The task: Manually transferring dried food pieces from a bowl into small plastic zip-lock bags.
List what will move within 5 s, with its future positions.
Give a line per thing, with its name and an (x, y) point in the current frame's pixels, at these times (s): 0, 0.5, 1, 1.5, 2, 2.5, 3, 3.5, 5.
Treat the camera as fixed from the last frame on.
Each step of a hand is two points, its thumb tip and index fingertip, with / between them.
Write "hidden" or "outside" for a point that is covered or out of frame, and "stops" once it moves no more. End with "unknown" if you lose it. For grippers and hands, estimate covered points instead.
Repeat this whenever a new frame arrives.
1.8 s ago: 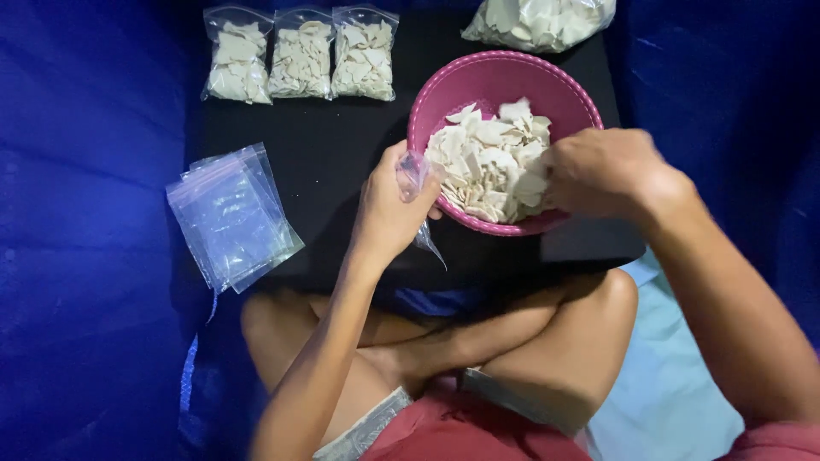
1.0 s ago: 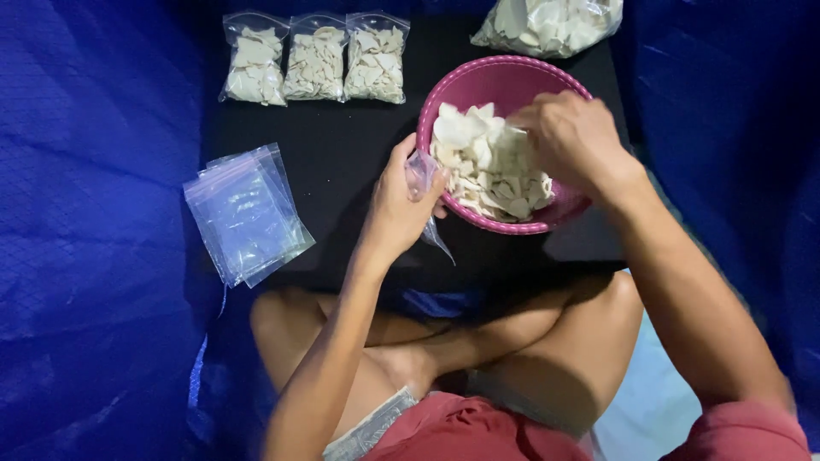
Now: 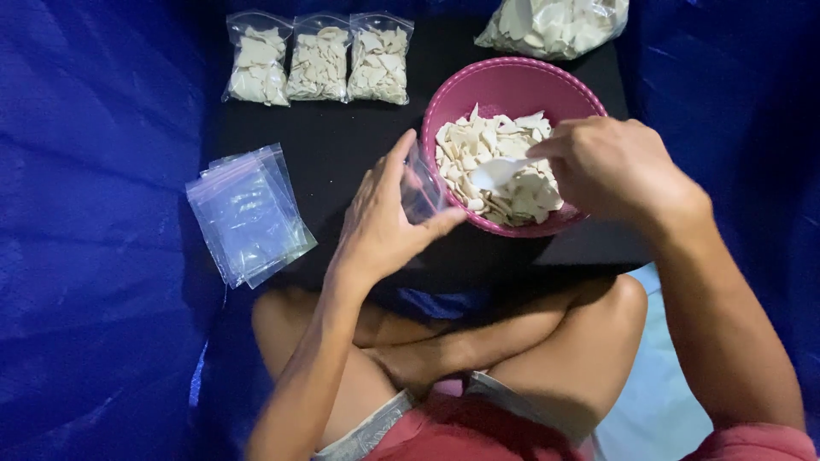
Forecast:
small clear zip-lock bag: (423, 193) (428, 194) (426, 193) (426, 191) (399, 182) (391, 176) (392, 187) (382, 190) (274, 218)
white plastic spoon: (510, 166) (500, 180) (515, 167) (494, 148) (515, 139) (521, 128) (464, 158) (394, 179) (458, 150)
left hand: (459, 219)/(406, 134) (466, 224)/(417, 143) (464, 235)/(414, 143) (469, 222)/(423, 143) (441, 221)/(380, 136) (435, 215)/(372, 132) (434, 224)/(376, 142) (424, 221)/(367, 147) (296, 252)/(290, 247)
right hand: (563, 164)/(539, 159) (514, 185)/(504, 175) (547, 175)/(522, 168) (513, 153)/(501, 149) (541, 142)/(520, 144) (546, 127)/(528, 123) (506, 159)/(486, 151) (434, 174)/(413, 167) (286, 215)/(265, 207)

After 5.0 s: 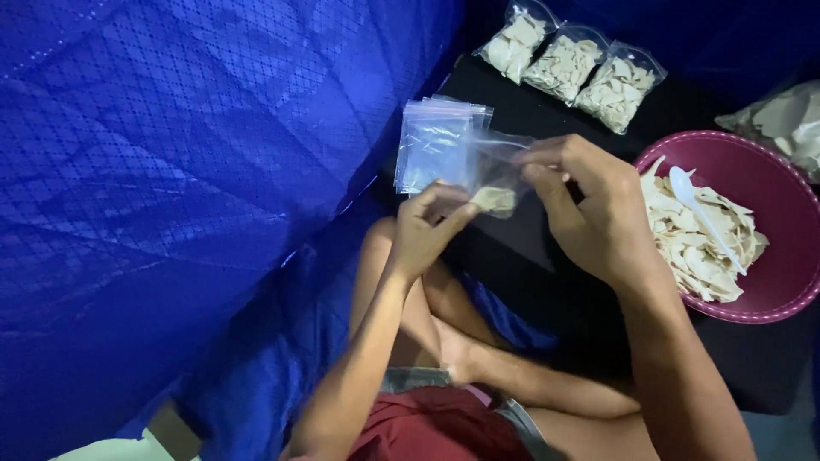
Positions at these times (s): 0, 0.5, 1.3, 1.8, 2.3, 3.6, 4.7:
small clear zip-lock bag: (496, 175) (470, 172) (501, 177) (526, 214) (604, 211) (617, 221) (609, 217)
white plastic spoon: (702, 215) (702, 215) (702, 215) (702, 215) (702, 221) (690, 244) (748, 237)
left hand: (472, 213)/(469, 206) (446, 209)/(435, 191) (456, 211)/(404, 142) (549, 234)/(540, 168) (605, 243)/(631, 161) (631, 268)/(636, 176) (624, 247)/(628, 172)
right hand: (533, 178)/(525, 162) (488, 185)/(486, 181) (511, 202)/(503, 196) (573, 200)/(554, 242) (712, 249)/(720, 245) (703, 256)/(692, 244) (802, 255)/outside

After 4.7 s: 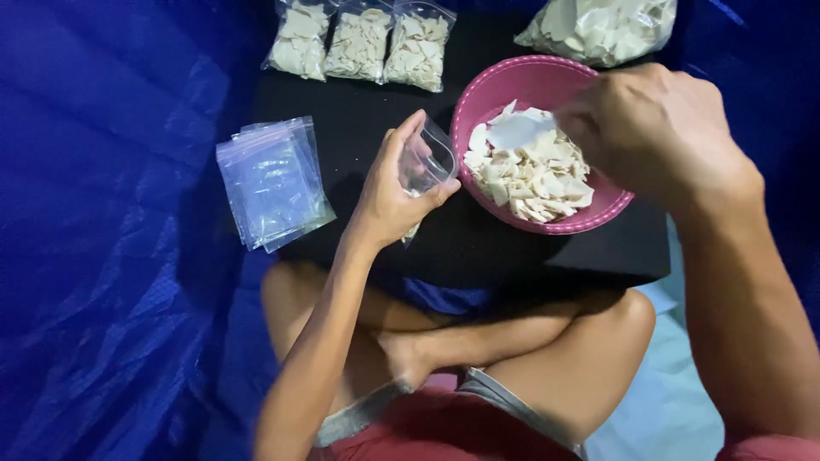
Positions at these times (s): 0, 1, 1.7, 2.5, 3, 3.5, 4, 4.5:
small clear zip-lock bag: (427, 166) (402, 163) (333, 144) (364, 117) (357, 139) (331, 140) (371, 128) (378, 135)
white plastic spoon: (543, 127) (557, 138) stops
left hand: (452, 188)/(421, 115) (443, 188)/(396, 105) (371, 185)/(335, 161) (352, 161)/(354, 160) (378, 179)/(350, 142) (359, 167)/(349, 138) (364, 176)/(326, 139) (365, 182)/(336, 139)
right hand: (589, 122)/(622, 144) (438, 182)/(421, 177) (395, 159)/(380, 166) (413, 145)/(400, 142) (411, 147)/(405, 142) (389, 163)/(379, 155) (386, 153)/(382, 159) (383, 166)/(378, 164)

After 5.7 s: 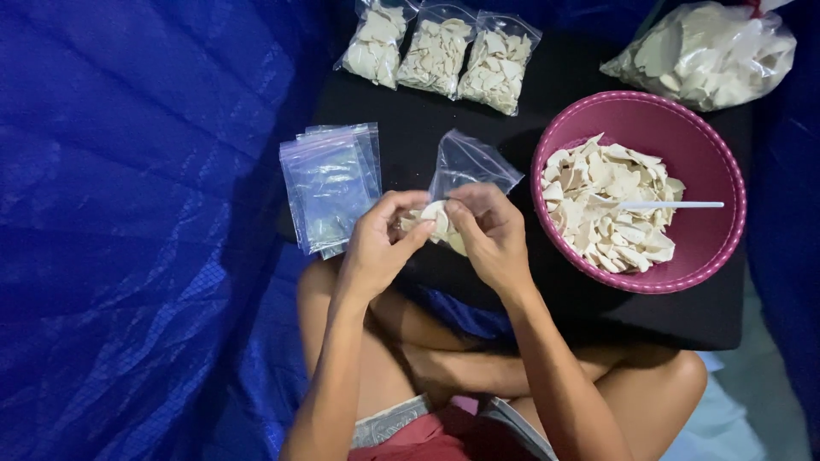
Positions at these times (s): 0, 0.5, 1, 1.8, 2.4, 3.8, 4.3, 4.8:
small clear zip-lock bag: (461, 186) (456, 189) (429, 195) (421, 198) (419, 200) (493, 203) (497, 201) (501, 199)
white plastic spoon: (656, 205) (656, 205) (656, 205) (656, 205) (656, 205) (610, 207) (614, 185) (611, 151)
left hand: (437, 228)/(428, 201) (435, 226)/(416, 194) (399, 216)/(397, 204) (394, 232)/(338, 186) (392, 225)/(359, 185) (522, 235)/(489, 130) (526, 240)/(495, 131) (522, 237)/(500, 130)
right hand: (450, 208)/(450, 196) (449, 216)/(444, 201) (465, 191)/(465, 169) (463, 191)/(457, 198) (461, 200)/(454, 204) (629, 218)/(622, 215) (667, 204)/(638, 196) (654, 179)/(645, 156)

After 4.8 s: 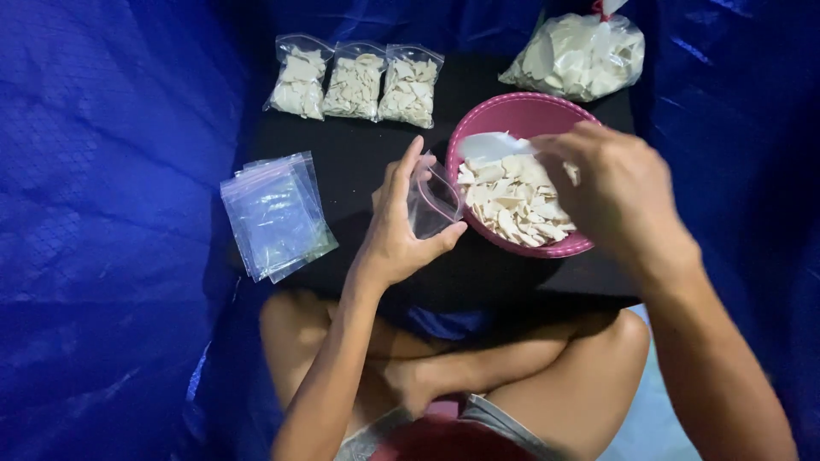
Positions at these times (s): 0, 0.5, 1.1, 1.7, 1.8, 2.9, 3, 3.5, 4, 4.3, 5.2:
small clear zip-lock bag: (433, 201) (435, 202) (433, 199) (422, 192) (421, 188) (344, 216) (347, 213) (351, 194) (348, 190) (354, 176) (378, 193)
white plastic spoon: (515, 146) (522, 188) (526, 171) (520, 175) stops
left hand: (459, 233)/(419, 141) (466, 231)/(425, 142) (462, 232)/(422, 142) (450, 223)/(405, 138) (449, 222)/(403, 138) (308, 237)/(295, 219) (307, 230)/(309, 232) (362, 251)/(357, 233) (376, 231)/(370, 218) (371, 218)/(361, 201) (383, 253)/(372, 221)
right hand: (551, 163)/(540, 145) (531, 196)/(518, 195) (549, 184)/(541, 175) (538, 173)/(535, 139) (504, 189)/(504, 152) (392, 207)/(387, 215) (397, 195)/(391, 204) (366, 174)/(367, 120) (377, 184)/(362, 181) (385, 209)/(378, 199) (406, 210)/(394, 208)

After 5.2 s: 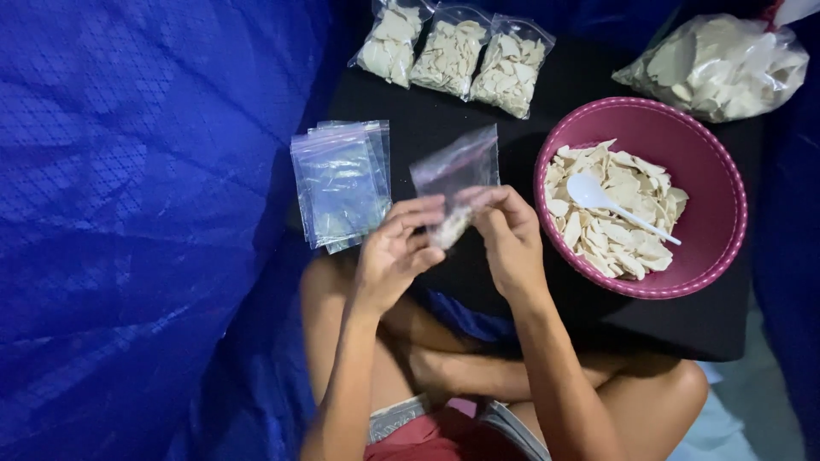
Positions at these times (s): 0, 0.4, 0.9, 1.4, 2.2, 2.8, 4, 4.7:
small clear zip-lock bag: (457, 186) (440, 226) (440, 216) (436, 227) (450, 233) (506, 245) (503, 237) (512, 235)
white plastic spoon: (618, 209) (618, 209) (618, 209) (618, 209) (618, 209) (618, 209) (618, 215) (644, 218)
left hand: (451, 253)/(444, 214) (421, 212)/(409, 187) (389, 199)/(400, 202) (384, 198)/(396, 197) (407, 201)/(410, 201) (526, 300)/(527, 198) (523, 270)/(512, 188) (536, 268)/(523, 183)
right hand: (481, 209)/(469, 205) (479, 206)/(476, 167) (512, 233)/(514, 195) (507, 238)/(508, 221) (466, 272)/(482, 200) (563, 253)/(545, 246) (633, 227)/(620, 229) (673, 234)/(651, 225)

